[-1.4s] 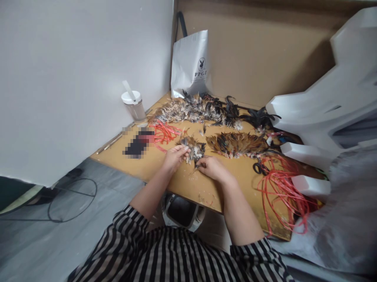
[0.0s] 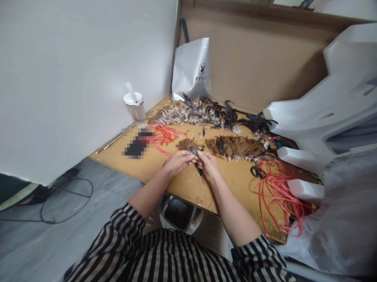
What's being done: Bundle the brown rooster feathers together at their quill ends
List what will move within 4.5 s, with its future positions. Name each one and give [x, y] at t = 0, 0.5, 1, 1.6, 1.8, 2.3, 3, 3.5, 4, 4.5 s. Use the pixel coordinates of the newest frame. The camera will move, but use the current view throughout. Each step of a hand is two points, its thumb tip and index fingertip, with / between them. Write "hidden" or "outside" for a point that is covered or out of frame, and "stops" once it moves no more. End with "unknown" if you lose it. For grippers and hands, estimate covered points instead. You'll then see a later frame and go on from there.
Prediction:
single black feather: [200, 171] [200, 171] [200, 171] [200, 166] [207, 150] [197, 150] stops
right hand: [199, 153]/[198, 157] [198, 154]/[199, 156] [199, 158]/[199, 161] [203, 173]/[204, 175] [204, 158]/[205, 160] [199, 154]/[200, 155] [197, 155]/[197, 156] [194, 160]/[195, 158] [197, 155]/[198, 158] [197, 154]/[198, 157]

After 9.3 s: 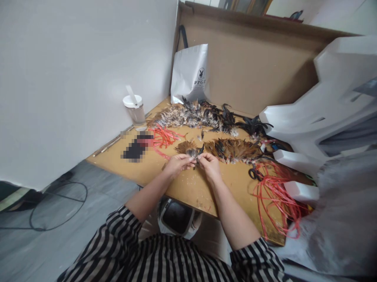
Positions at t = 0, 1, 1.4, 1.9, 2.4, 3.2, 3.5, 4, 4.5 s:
small bunch of dark rooster feathers: [195, 154] [194, 156] [194, 155] [190, 152] [191, 151] [191, 152] [192, 153] [191, 152] [183, 147]
left hand: [193, 159]/[194, 160] [196, 163]/[196, 165] [196, 161]/[196, 163] [191, 156]/[191, 159] [192, 157]/[192, 159] [193, 159]/[194, 161] [195, 161]/[194, 163] [191, 157]/[191, 160] [185, 152]/[185, 153]
right hand: [199, 156]/[199, 159] [196, 159]/[196, 160] [195, 157]/[195, 159] [209, 157]/[208, 159] [206, 160]/[206, 161] [194, 156]/[195, 157] [196, 156]/[196, 158] [202, 153]/[201, 154] [206, 156]/[205, 156]

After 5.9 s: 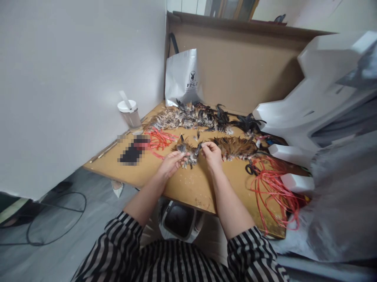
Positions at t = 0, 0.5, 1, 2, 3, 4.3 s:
right hand: [203, 144]/[203, 146] [195, 147]/[194, 149] [190, 154]/[193, 156] [189, 154]/[193, 157] [203, 152]/[200, 149] [190, 154]/[191, 153]

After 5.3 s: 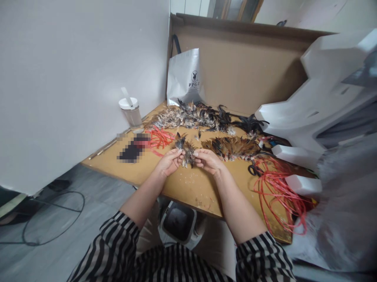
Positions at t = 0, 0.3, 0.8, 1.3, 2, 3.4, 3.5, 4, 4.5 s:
small bunch of dark rooster feathers: [180, 144] [183, 146] [182, 145] [187, 149] [187, 149] [183, 144] [182, 144] [183, 145] [187, 148]
right hand: [195, 155]/[195, 155] [192, 152]/[192, 152] [189, 154]/[188, 156] [190, 153]/[192, 155] [191, 150]/[193, 153] [206, 150]/[206, 151] [205, 154]/[205, 155] [201, 155]/[204, 159] [191, 153]/[189, 153]

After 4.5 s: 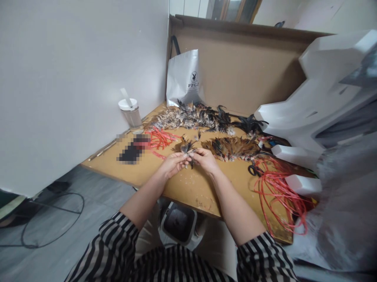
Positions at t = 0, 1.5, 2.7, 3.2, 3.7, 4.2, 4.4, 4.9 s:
right hand: [191, 154]/[189, 154] [198, 150]/[198, 150] [201, 155]/[201, 157] [204, 147]/[203, 148] [193, 148]/[193, 149] [192, 152]/[191, 152] [191, 151]/[191, 154] [193, 152]/[194, 154]

